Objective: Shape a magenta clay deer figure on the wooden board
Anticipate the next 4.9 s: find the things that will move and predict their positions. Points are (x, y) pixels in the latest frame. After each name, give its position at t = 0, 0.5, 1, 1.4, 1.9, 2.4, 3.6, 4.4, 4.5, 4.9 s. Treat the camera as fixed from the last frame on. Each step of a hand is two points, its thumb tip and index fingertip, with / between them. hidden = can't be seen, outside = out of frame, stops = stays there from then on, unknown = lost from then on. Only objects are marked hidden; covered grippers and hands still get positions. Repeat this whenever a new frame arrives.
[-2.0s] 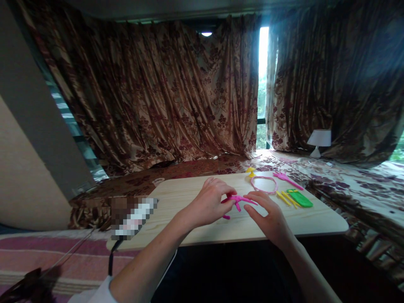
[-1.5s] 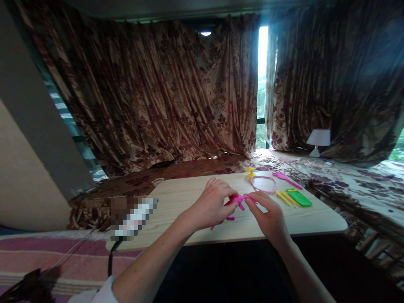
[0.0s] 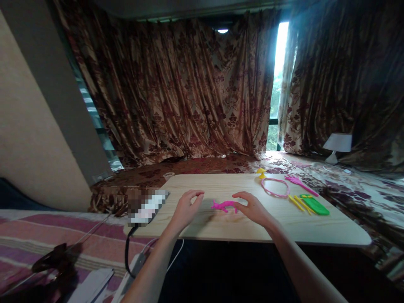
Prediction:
magenta clay deer figure: (228, 205) (231, 197) (228, 203) (227, 206) (227, 206) (237, 193) (237, 199) (239, 200) stops
left hand: (204, 196)/(207, 195) (208, 206)/(211, 204) (216, 207)/(218, 200) (217, 204)/(218, 198) (216, 203)/(218, 199) (230, 223)/(229, 215) (228, 213)/(231, 216) (236, 224)/(243, 219) (237, 223)/(244, 220) (235, 225)/(240, 220)
right hand: (235, 203)/(233, 198) (234, 198)/(230, 195) (233, 204)/(228, 201) (231, 207)/(227, 204) (231, 208)/(225, 202) (241, 198)/(238, 190) (243, 205)/(239, 195) (245, 205)/(242, 196) stops

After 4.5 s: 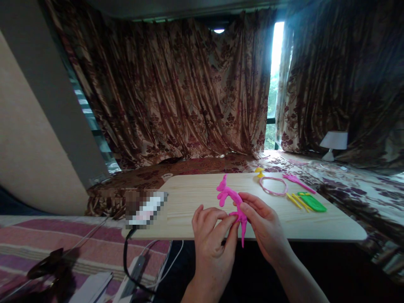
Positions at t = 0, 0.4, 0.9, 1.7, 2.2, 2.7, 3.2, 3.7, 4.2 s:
magenta clay deer figure: (236, 199) (238, 199) (237, 199) (237, 200) (235, 203) (236, 201) (229, 216) (231, 219) (235, 228)
left hand: (234, 223)/(241, 220) (232, 225)/(238, 219) (233, 226)/(237, 218) (227, 219)/(233, 218) (229, 218)/(234, 223) (219, 222)/(220, 214) (224, 222)/(228, 211) (227, 229)/(232, 214) (236, 234)/(238, 225)
right hand: (242, 204)/(239, 195) (244, 203)/(241, 195) (244, 203)/(240, 194) (243, 205)/(240, 195) (241, 207)/(238, 197) (240, 206)/(241, 201) (243, 217)/(242, 201) (253, 220)/(249, 215) (255, 223)/(251, 219)

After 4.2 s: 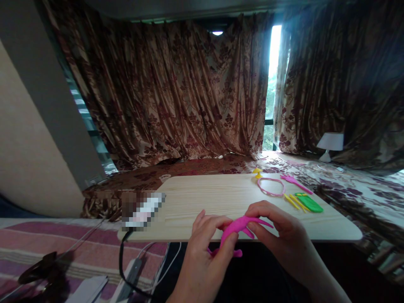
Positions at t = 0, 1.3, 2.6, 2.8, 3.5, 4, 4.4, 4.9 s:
right hand: (252, 224)/(248, 221) (253, 229)/(248, 220) (259, 216)/(254, 205) (256, 216)/(250, 208) (255, 221)/(253, 209) (258, 220)/(252, 209) (259, 221)/(251, 212) (257, 222)/(250, 214)

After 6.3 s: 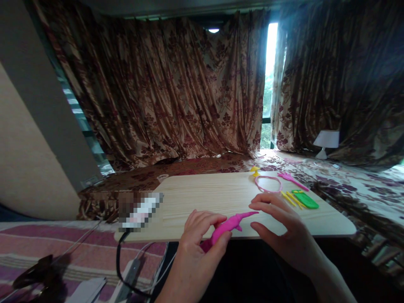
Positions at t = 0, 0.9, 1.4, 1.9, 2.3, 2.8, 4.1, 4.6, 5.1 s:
magenta clay deer figure: (223, 228) (227, 231) (226, 228) (227, 201) (229, 200) (237, 203) (240, 205) (236, 211) (234, 214)
left hand: (227, 231)/(229, 224) (233, 236)/(237, 229) (231, 230)/(236, 223) (232, 202)/(229, 204) (238, 204)/(235, 200) (237, 203)/(234, 206) (226, 210)/(232, 207) (223, 212)/(235, 223) (221, 213)/(225, 228)
right hand: (255, 224)/(250, 209) (250, 227)/(242, 218) (251, 227)/(244, 213) (249, 205)/(245, 201) (238, 204)/(236, 201) (243, 207)/(242, 200) (247, 201)/(241, 197) (242, 207)/(236, 203) (240, 212)/(234, 207)

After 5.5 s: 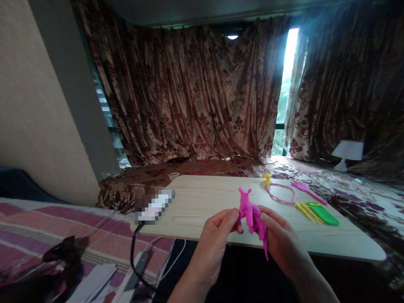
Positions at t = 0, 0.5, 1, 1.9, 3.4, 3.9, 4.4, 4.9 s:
magenta clay deer figure: (254, 215) (254, 208) (251, 211) (255, 217) (241, 208) (244, 213) (241, 215) (250, 216)
left hand: (236, 211)/(243, 229) (247, 221)/(250, 220) (244, 217)/(246, 223) (252, 216)/(256, 204) (245, 216)/(249, 208) (246, 221)/(253, 212) (245, 222)/(250, 213) (248, 219)/(251, 206)
right hand: (260, 214)/(253, 208) (260, 212)/(257, 206) (257, 218)/(257, 209) (259, 210)/(251, 206) (258, 227)/(252, 213) (261, 227)/(255, 227) (266, 223)/(263, 206) (264, 221)/(258, 214)

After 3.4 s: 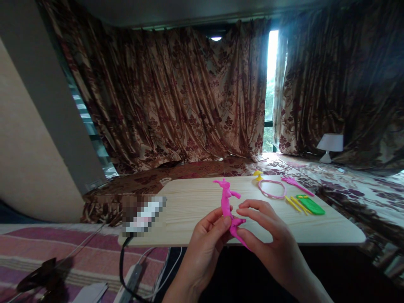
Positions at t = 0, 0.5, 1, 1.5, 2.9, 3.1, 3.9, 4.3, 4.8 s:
magenta clay deer figure: (227, 210) (231, 215) (228, 217) (236, 217) (221, 195) (218, 196) (220, 205) (221, 210) (221, 206)
left hand: (231, 218)/(235, 209) (232, 222)/(240, 213) (232, 224)/(237, 213) (234, 221)/(237, 207) (223, 203)/(225, 196) (221, 198)/(220, 198) unknown
right hand: (243, 228)/(237, 215) (246, 227)/(240, 228) (251, 223)/(247, 206) (249, 221)/(242, 215) (257, 212)/(256, 197) (259, 210)/(256, 202) (254, 218)/(250, 216) stops

